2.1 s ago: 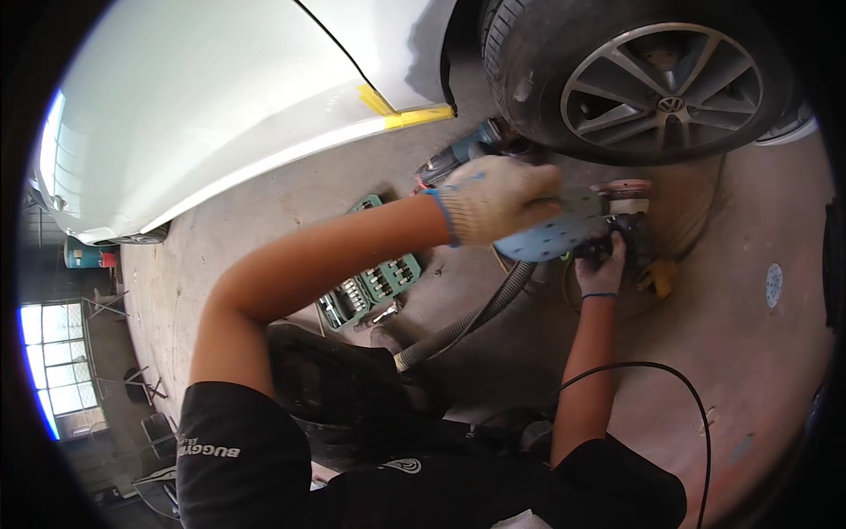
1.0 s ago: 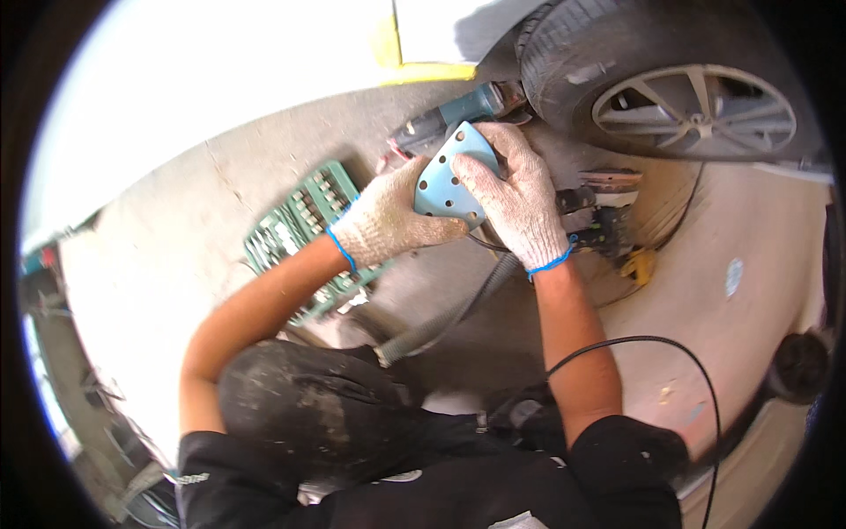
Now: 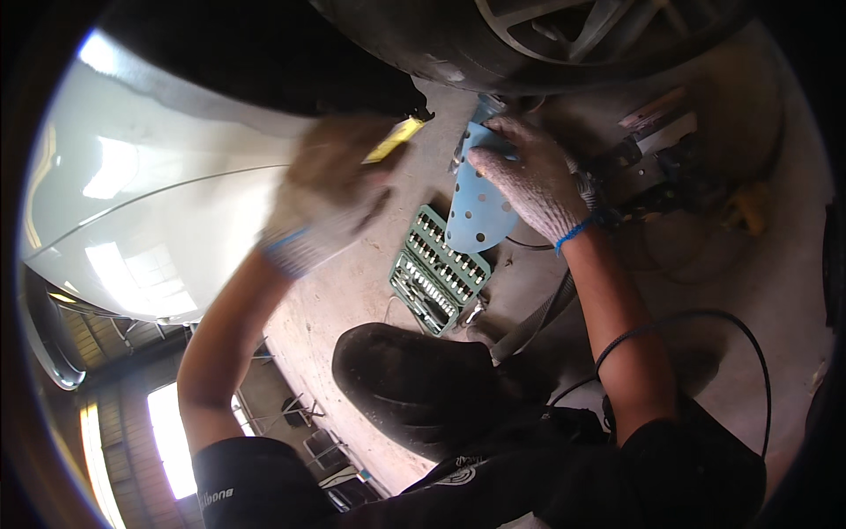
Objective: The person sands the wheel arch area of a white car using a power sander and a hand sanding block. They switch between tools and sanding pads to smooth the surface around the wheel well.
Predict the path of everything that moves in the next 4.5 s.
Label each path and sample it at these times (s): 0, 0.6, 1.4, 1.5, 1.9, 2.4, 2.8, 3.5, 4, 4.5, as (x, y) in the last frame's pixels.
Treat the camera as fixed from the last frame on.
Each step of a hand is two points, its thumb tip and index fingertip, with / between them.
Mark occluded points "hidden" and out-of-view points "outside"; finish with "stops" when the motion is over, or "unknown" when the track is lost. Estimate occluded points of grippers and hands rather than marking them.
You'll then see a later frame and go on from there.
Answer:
blue perforated sanding disc: (478, 196) (366, 212) (394, 194) (373, 206) (281, 221) (233, 205) (305, 270) (505, 239) (499, 206) (490, 215)
right hand: (469, 157)/(475, 144) (361, 235)/(367, 135) (389, 209)/(390, 129) (373, 216)/(369, 126) (280, 253)/(269, 118) (217, 261)/(218, 96) (282, 233)/(289, 107) (471, 211)/(473, 189) (428, 184)/(427, 167) (417, 200)/(416, 171)

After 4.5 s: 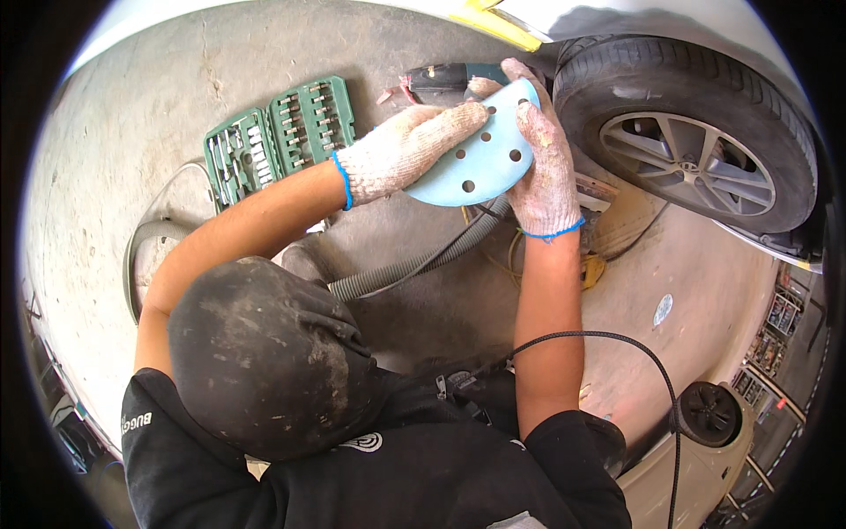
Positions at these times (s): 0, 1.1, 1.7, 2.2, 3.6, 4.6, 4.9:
blue perforated sanding disc: (478, 152) (469, 158) (472, 289) (488, 256) stops
teal angle grinder: (463, 79) (463, 79) (490, 77) (494, 74) (410, 153) (463, 119) (466, 106)
grey ribbed vacuum hose: (456, 245) (456, 245) (456, 245) (483, 134) (422, 140) stops
left hand: (487, 119)/(481, 138) (483, 174)/(455, 146) (447, 102)/(445, 63) (461, 107)/(453, 95) (263, 349)/(250, 228) (392, 236)/(343, 168) (388, 224)/(336, 148)
right hand: (526, 102)/(506, 68) (502, 117)/(501, 99) (462, 253)/(462, 245) (480, 181)/(497, 157) (433, 106)/(389, 97) (474, 97)/(432, 86) (479, 85)/(442, 67)

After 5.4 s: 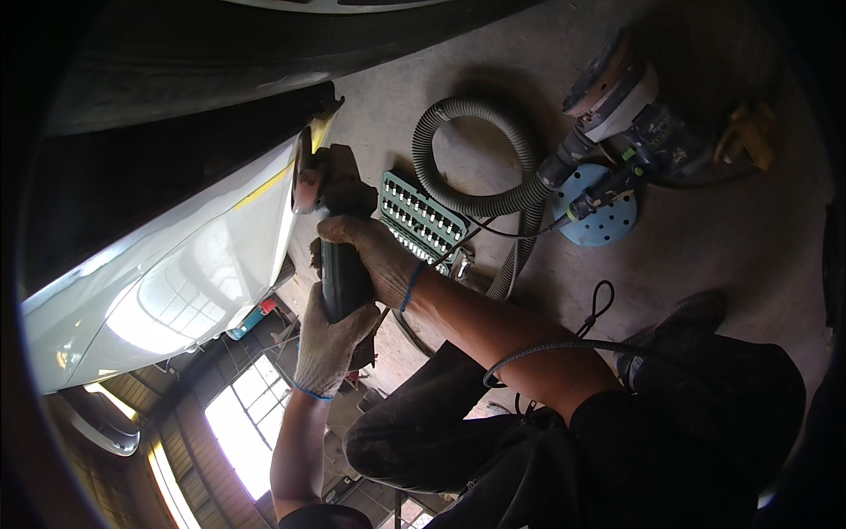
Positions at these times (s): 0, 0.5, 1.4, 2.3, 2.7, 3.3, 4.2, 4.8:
right hand: (324, 229)/(317, 235) (325, 219)/(319, 228) (318, 226)/(311, 234) (326, 211)/(319, 223) (318, 228)/(313, 237) (319, 221)/(314, 232) (318, 218)/(312, 231) (314, 225)/(309, 234)

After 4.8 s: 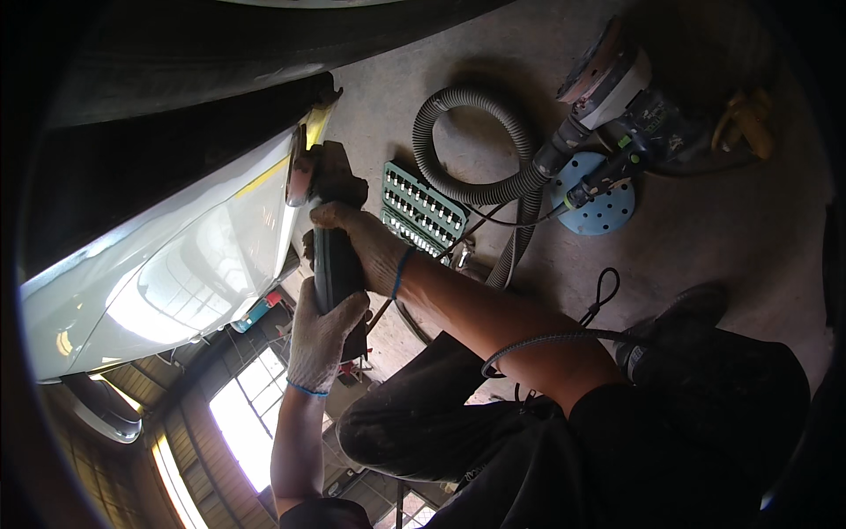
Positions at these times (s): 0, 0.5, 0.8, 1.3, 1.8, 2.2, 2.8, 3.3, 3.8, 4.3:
teal angle grinder: (336, 230) (331, 237) (334, 228) (333, 233) (334, 232) (335, 229) (338, 226) (341, 218) (340, 232) (344, 215)
left hand: (361, 297)/(343, 283) (356, 304)/(337, 292) (359, 294)/(341, 283) (356, 299)/(340, 286) (360, 303)/(345, 287) (363, 302)/(346, 286) (363, 298)/(347, 283) (363, 287)/(349, 276) (367, 300)/(351, 285) (369, 280)/(352, 266)
right hand: (315, 211)/(310, 221) (310, 221)/(306, 230) (313, 210)/(308, 222) (311, 213)/(307, 225) (313, 214)/(308, 226) (315, 210)/(309, 222) (317, 209)/(310, 221) (320, 197)/(314, 209) (318, 215)/(314, 229) (323, 193)/(319, 210)

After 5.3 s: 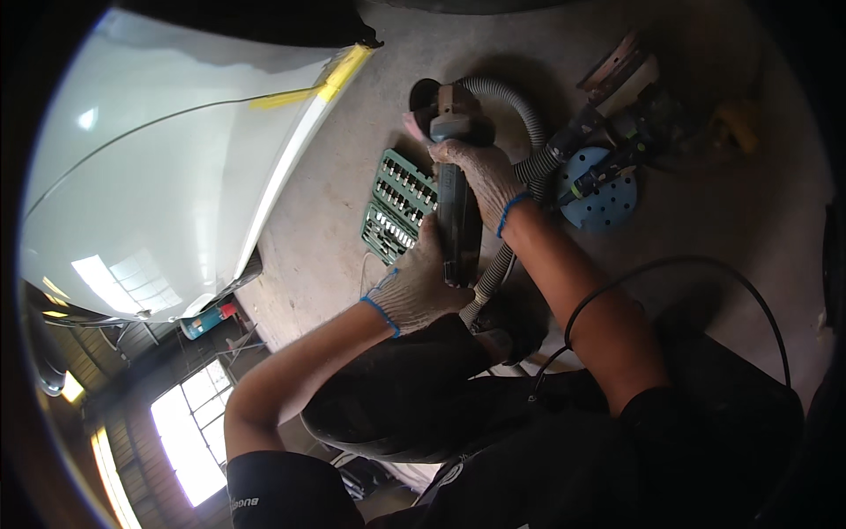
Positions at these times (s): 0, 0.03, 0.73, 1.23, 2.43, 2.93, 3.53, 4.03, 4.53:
blue perforated sanding disc: (598, 190) (598, 190) (598, 190) (598, 190) (598, 190) (598, 190) (589, 198) (423, 153) (363, 94)
teal angle grinder: (456, 172) (460, 174) (463, 134) (422, 98) (414, 80) (406, 96) stops
left hand: (472, 291)/(430, 222) (473, 290)/(430, 218) (479, 204)/(449, 163) (444, 133)/(424, 118) (435, 105)/(412, 108) (450, 144)/(433, 130) (543, 220)/(548, 204) (508, 149)/(509, 131) (429, 90)/(423, 81)
right hand: (431, 151)/(434, 150) (435, 149)/(443, 144) (446, 116)/(474, 107) (456, 155)/(468, 138) (684, 82)/(688, 40) (711, 85)/(719, 66) (634, 200)/(641, 204) (472, 123)/(464, 93) (379, 87)/(383, 67)

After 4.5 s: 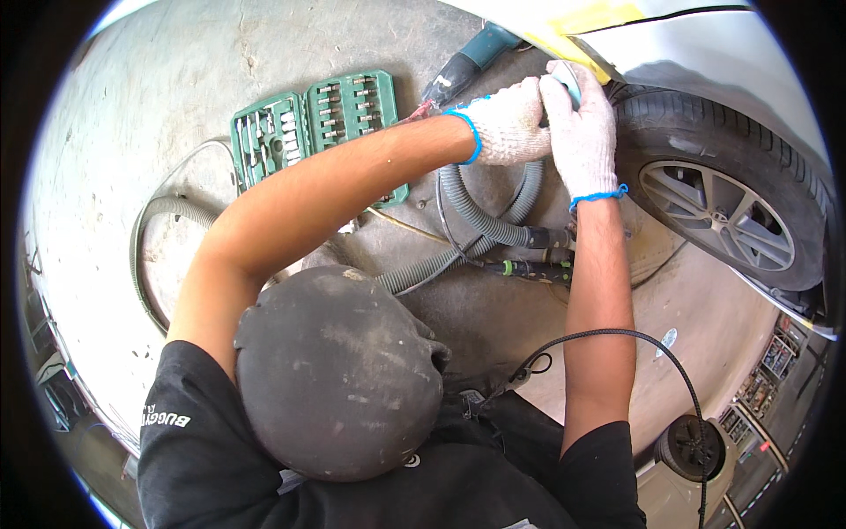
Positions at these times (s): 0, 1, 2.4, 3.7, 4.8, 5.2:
blue perforated sanding disc: (567, 85) (573, 56) (581, 56) hidden hidden (573, 61)
left hand: (572, 144)/(532, 99) (539, 75)/(534, 59) (565, 100)/(541, 59) (591, 78)/(559, 59) (585, 91)/(551, 62) (586, 104)/(538, 37)
right hand: (550, 79)/(558, 70) (552, 46)/(554, 52) (561, 55)/(554, 57) (574, 53)/(568, 56) (555, 66)/(558, 68) (553, 44)/(553, 52)

